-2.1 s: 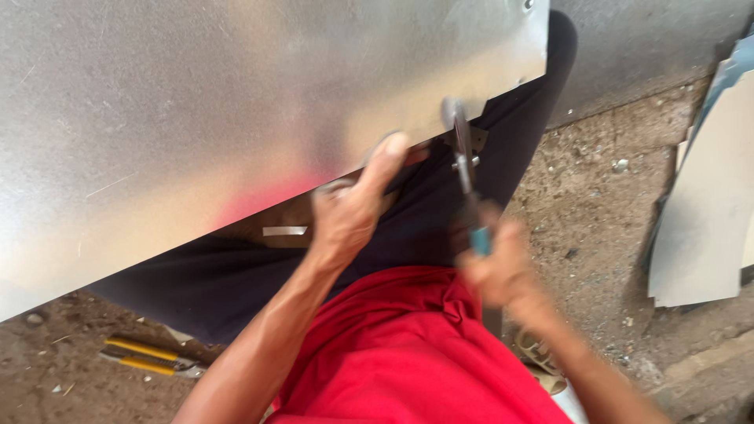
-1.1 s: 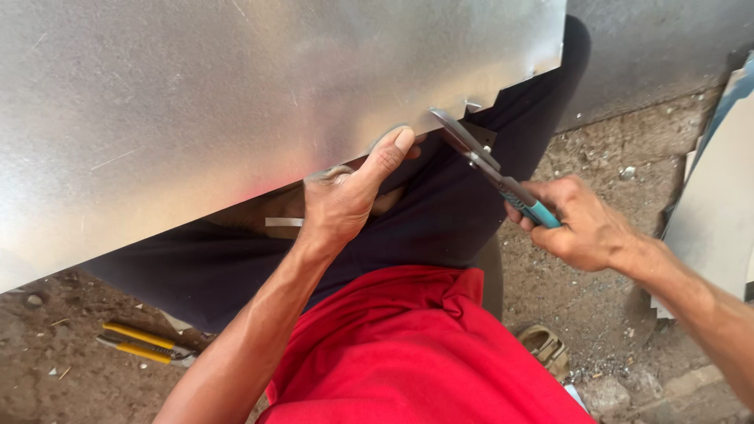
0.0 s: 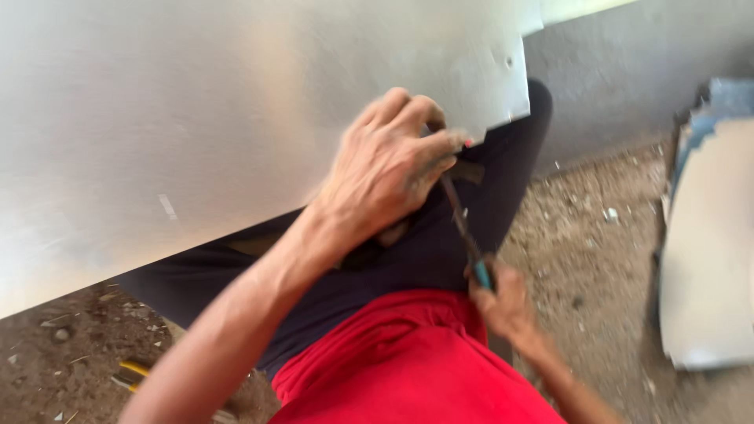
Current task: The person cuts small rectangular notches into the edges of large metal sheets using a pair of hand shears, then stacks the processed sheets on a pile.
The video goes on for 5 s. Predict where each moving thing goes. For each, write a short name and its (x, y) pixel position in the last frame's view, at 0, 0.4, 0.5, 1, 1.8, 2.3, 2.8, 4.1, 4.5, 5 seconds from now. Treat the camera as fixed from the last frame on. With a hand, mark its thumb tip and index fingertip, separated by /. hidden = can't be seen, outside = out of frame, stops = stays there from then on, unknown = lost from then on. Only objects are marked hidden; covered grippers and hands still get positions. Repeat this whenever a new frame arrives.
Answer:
large notched metal sheet: (236, 118) (227, 59) (222, 37) (201, 15) (204, 32) (216, 79) (227, 97) (300, 123) (304, 129) (297, 117)
teal-handled hand shears: (465, 233) (459, 222) (459, 217) (457, 215) (476, 241) (486, 219) (487, 222) (454, 211) (460, 198) (468, 195)
left hand: (451, 173)/(452, 153) (444, 138)/(435, 134) (441, 143)/(435, 138) (468, 145)/(469, 129) (458, 201)/(465, 190) (367, 204)/(363, 176) (421, 200)/(418, 170) (358, 185)/(368, 178) (350, 186)/(356, 176) (416, 144)/(421, 137)
right hand: (481, 284)/(477, 269) (469, 281)/(465, 269) (469, 279)/(465, 268) (467, 277)/(462, 267) (471, 278)/(460, 268) (483, 275)/(468, 265) (485, 274)/(469, 265) (491, 265)/(464, 237) (508, 247)/(491, 232) (466, 274)/(441, 237)

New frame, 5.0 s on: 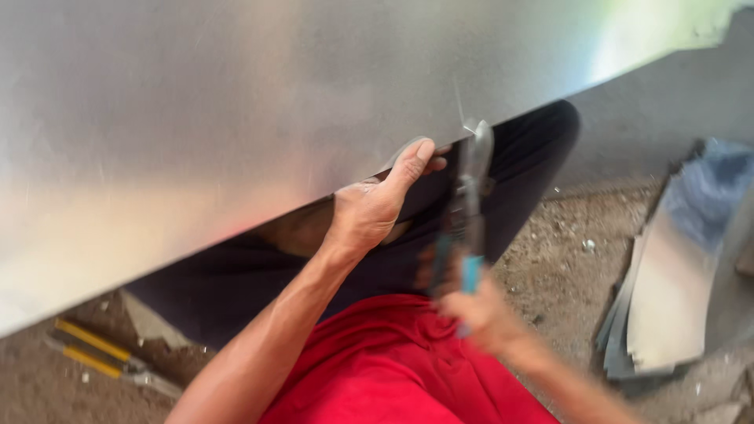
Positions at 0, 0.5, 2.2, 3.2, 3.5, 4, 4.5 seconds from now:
large notched metal sheet: (295, 106) (294, 90) (272, 81) (113, 194) (105, 212) (154, 172) (229, 170)
teal-handled hand shears: (468, 218) (463, 206) (469, 223) (253, 306) (232, 289) (355, 209) (408, 229)
left hand: (424, 158)/(429, 149) (445, 157)/(452, 169) (183, 254)/(129, 218) (172, 277)/(187, 260) (176, 269)/(193, 254) (272, 215)/(283, 196) (396, 177)/(397, 156)
right hand: (455, 303)/(432, 257) (411, 282)/(400, 253) (462, 268)/(455, 252) (379, 311)/(354, 283) (360, 285)/(350, 266) (456, 225)/(446, 218) (409, 285)/(406, 283)

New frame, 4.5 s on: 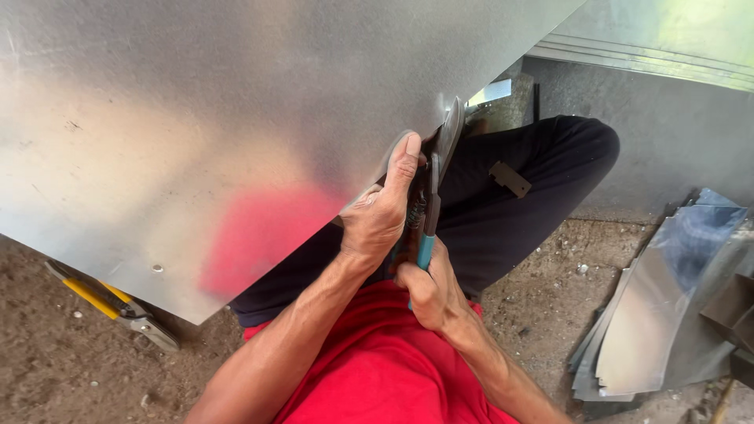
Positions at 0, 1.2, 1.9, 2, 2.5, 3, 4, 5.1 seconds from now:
large notched metal sheet: (247, 118) (214, 56) outside outside (270, 31) (255, 11) (287, 24) (371, 35)
teal-handled hand shears: (432, 194) (433, 327) stops
small dark metal marking gauge: (510, 179) (510, 179) (465, 209) (489, 199) (470, 180) (331, 347) (496, 269) (494, 237)
left hand: (412, 158)/(415, 139) (410, 295)/(417, 258) (275, 222)/(271, 256) (323, 220)/(328, 232) (359, 214)/(363, 230) (353, 206)/(359, 204) (429, 209)/(415, 239) (413, 219)/(496, 173)
right hand: (408, 271)/(404, 270) (482, 237)/(484, 225) (450, 208)/(460, 193) (473, 203)/(482, 181) (476, 192)/(485, 180) (353, 360)/(332, 346) (482, 261)/(504, 256) (494, 276)/(527, 254)

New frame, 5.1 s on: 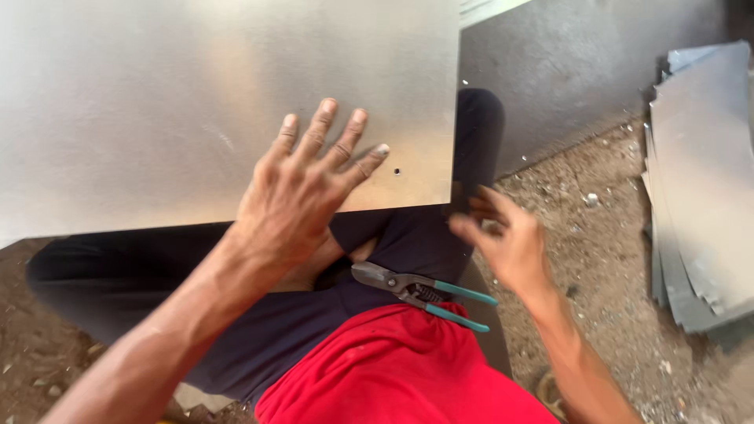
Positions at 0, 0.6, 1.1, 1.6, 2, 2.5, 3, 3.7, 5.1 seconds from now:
large notched metal sheet: (230, 112) (274, 103) (323, 114) (311, 123) (309, 119) (245, 139) (247, 144) (217, 158) (248, 139)
teal-handled hand shears: (415, 291) (495, 262) (464, 207) (461, 203) (472, 288) (328, 264) (303, 264) (281, 258) (424, 265)
rectangular metal offcut: hidden hidden hidden hidden hidden hidden hidden (286, 253) (271, 237)
left hand: (354, 220)/(386, 150) (412, 153)/(416, 153) (439, 157)/(442, 154) (437, 154)/(438, 153) (291, 213)/(297, 217) (287, 250)/(299, 242) (292, 250)/(308, 248) (293, 262)/(306, 257) (296, 248)/(307, 246)
right hand: (464, 228)/(489, 193) (465, 305)/(458, 290) (459, 281)/(437, 244) (455, 277)/(443, 268) (514, 316)/(501, 300) (438, 271)/(399, 240) (422, 271)/(412, 261) (394, 266)/(392, 260) (483, 292)/(481, 286)

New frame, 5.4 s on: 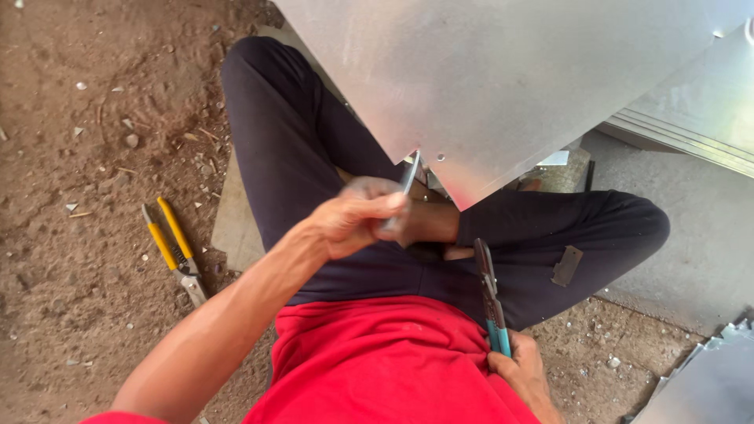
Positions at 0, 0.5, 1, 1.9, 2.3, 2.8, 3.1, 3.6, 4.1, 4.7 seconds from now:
large notched metal sheet: (495, 77) (490, 59) (336, 21) (377, 56) (510, 119) (556, 159) (565, 162) (531, 139) (488, 84) (480, 66)
teal-handled hand shears: (490, 297) (474, 292) (296, 193) (415, 187) (600, 306) (618, 289) (643, 286) (614, 282) (535, 256) (445, 198)
left hand: (406, 201)/(407, 209) (481, 186)/(476, 203) (259, 152)/(271, 132) (303, 133)/(316, 127) (574, 238)/(574, 239) (607, 243)/(603, 236) (609, 246)/(605, 238) (563, 232)/(555, 229) (486, 177)/(481, 173) (424, 156)/(408, 116)
right hand: (494, 356)/(491, 348) (497, 349)/(495, 349) (461, 255)/(428, 222) (523, 243)/(502, 243) (507, 364)/(495, 311) (525, 333)/(513, 302) (538, 311)/(521, 296) (524, 314)/(514, 312) (527, 308)/(513, 287) (494, 265)/(470, 233)

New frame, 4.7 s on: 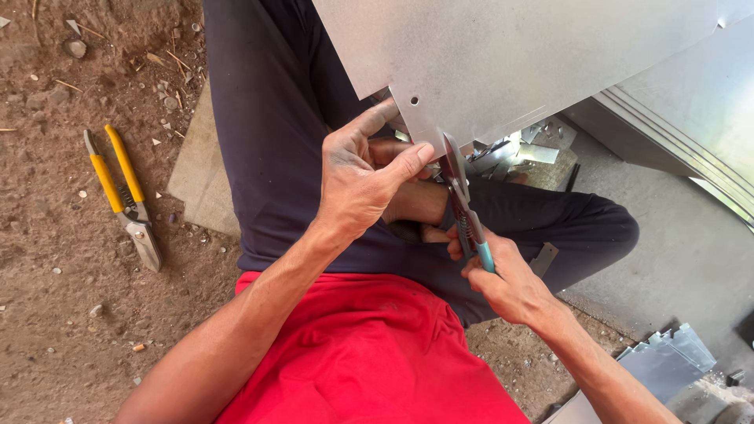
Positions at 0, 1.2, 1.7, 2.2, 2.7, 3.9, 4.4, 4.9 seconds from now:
large notched metal sheet: (507, 59) (687, 15) outside outside outside outside outside outside
teal-handled hand shears: (464, 210) outside outside outside hidden hidden hidden hidden
left hand: (429, 150)/(416, 100) outside outside outside/(334, 9) outside (727, 1)/(696, 15) outside outside
right hand: (477, 275)/(456, 237) (559, 186)/(543, 174) (611, 185)/(595, 188) (597, 182)/(579, 191) (543, 183)/(516, 196) (632, 231)/(621, 212) (703, 181)/(686, 162) outside

